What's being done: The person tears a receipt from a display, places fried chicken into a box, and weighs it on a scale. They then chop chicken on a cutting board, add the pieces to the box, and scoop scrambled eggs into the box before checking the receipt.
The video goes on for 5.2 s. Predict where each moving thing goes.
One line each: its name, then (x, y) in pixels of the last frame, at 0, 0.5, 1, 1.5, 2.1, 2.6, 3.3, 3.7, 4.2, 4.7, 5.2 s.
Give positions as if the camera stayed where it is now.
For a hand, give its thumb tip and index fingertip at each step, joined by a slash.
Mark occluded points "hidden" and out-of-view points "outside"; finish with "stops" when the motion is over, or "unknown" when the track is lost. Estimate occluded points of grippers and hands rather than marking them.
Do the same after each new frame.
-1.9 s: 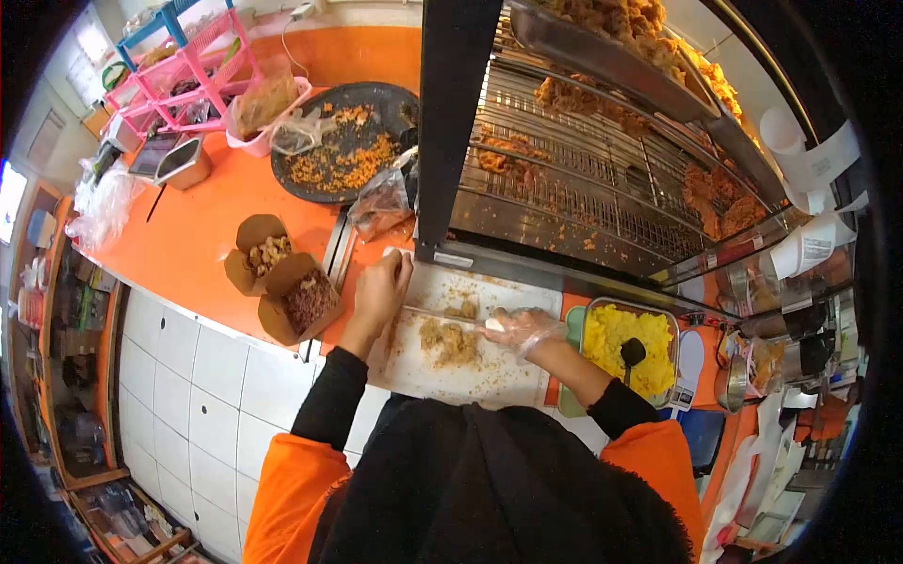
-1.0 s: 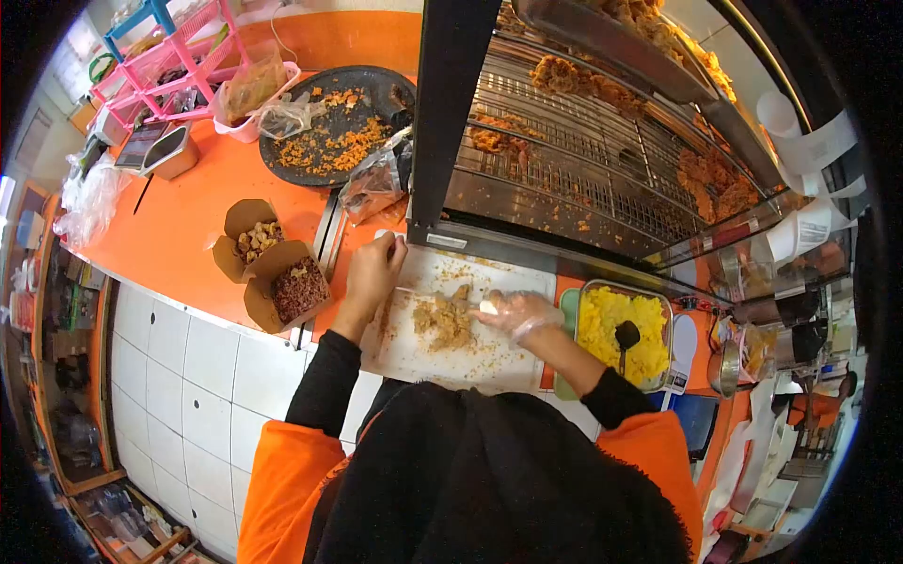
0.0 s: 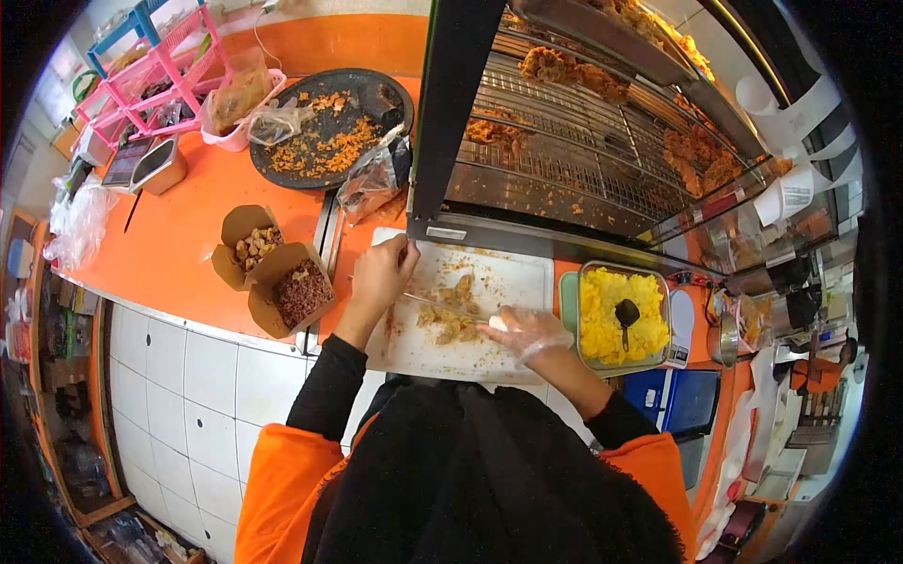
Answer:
white-handled kitchen knife: (454, 310) (453, 324) (450, 334) (447, 327) (477, 268) stops
chopped fried chicken pieces: (451, 313) (451, 313) (451, 313) (451, 313) (451, 313) (434, 300) (281, 269) (301, 287) stops
left hand: (415, 247)/(404, 256) (420, 257)/(409, 265) (419, 263)/(407, 273) (418, 261)/(406, 268) (341, 314)/(333, 341) (290, 349)/(295, 372) (253, 367)/(265, 384) (268, 354)/(272, 371) (386, 329)/(380, 349) (579, 368)/(581, 348) (583, 372)/(587, 353)
right hand: (504, 334)/(484, 323) (499, 348)/(481, 337) (498, 360)/(472, 347) (478, 362)/(479, 348) (482, 297)/(504, 259) (419, 309)/(413, 293) (260, 273)/(265, 262) (279, 269)/(271, 252) (580, 303)/(583, 289) (633, 338)/(640, 327) (628, 334)/(643, 312)

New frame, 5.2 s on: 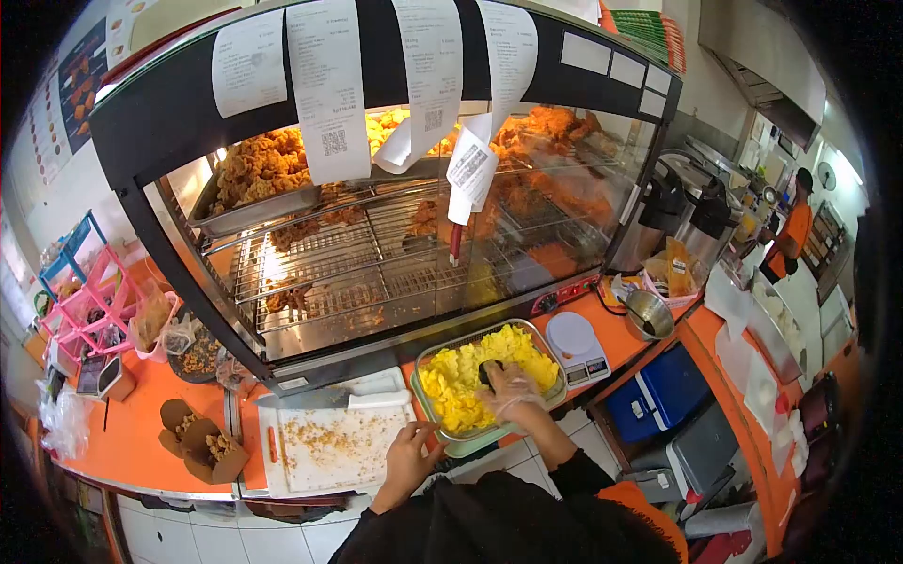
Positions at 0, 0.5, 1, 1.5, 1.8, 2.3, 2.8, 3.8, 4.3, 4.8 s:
black serving scoop: (490, 372) (487, 370) (483, 369) (491, 368) (487, 334) (477, 380) (482, 376) (207, 435) (307, 380) (506, 361)
portion of scrambled eggs: hidden hidden hidden hidden hidden hidden (482, 380) (297, 443) (210, 458) (210, 458)
left hand: (444, 445)/(437, 428) (448, 441)/(439, 426) (450, 441)/(438, 425) (450, 440)/(437, 423) (449, 441)/(436, 424) (449, 441)/(435, 423) (448, 441)/(435, 424) (261, 516)/(251, 509) (260, 487)/(252, 478) (450, 429)/(429, 397)
right hand: (483, 391)/(497, 364) (485, 382)/(505, 369) (497, 385)/(497, 367) (495, 374)/(498, 349) (494, 347)/(490, 329) (471, 391)/(483, 363) (475, 390)/(487, 368) (216, 445)/(193, 417) (293, 406)/(280, 371) (451, 372)/(464, 346)

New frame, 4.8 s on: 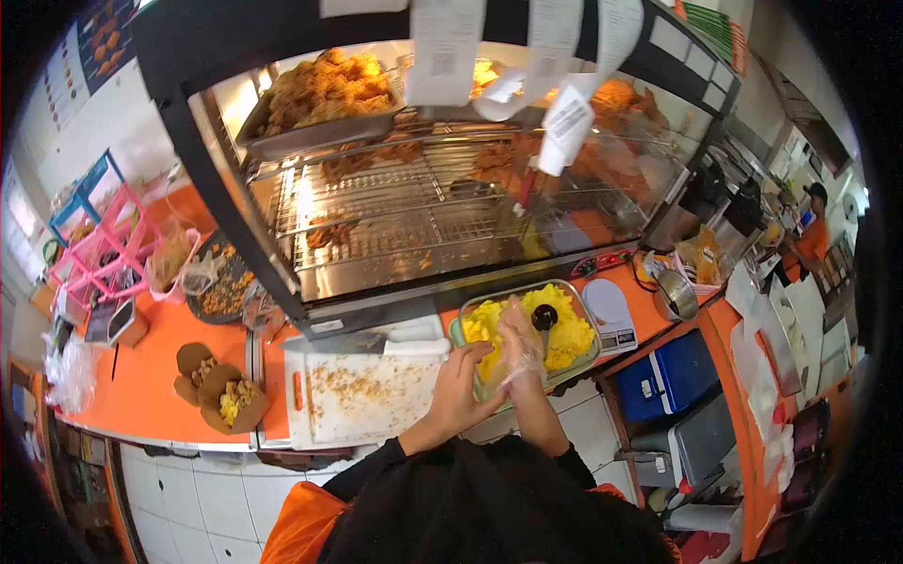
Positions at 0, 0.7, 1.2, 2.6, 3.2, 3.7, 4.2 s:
sliding glass door with red handle: (600, 176) (605, 172) (464, 178) (362, 217) stops
long paper receipt with QR code: (444, 42) (444, 42) (444, 42) (373, 486) outside outside (166, 558)
left hand: (501, 382)/(486, 348) (394, 378)/(364, 369) (370, 382)/(348, 376) (336, 421)/(351, 400) (166, 550)/(170, 523) outside/(177, 547) (129, 539)/(132, 525)
right hand: (502, 323)/(514, 299) (518, 212)/(533, 185) (371, 244)/(365, 211) (431, 518)/(415, 518) outside outside/(180, 551) outside/(232, 563)

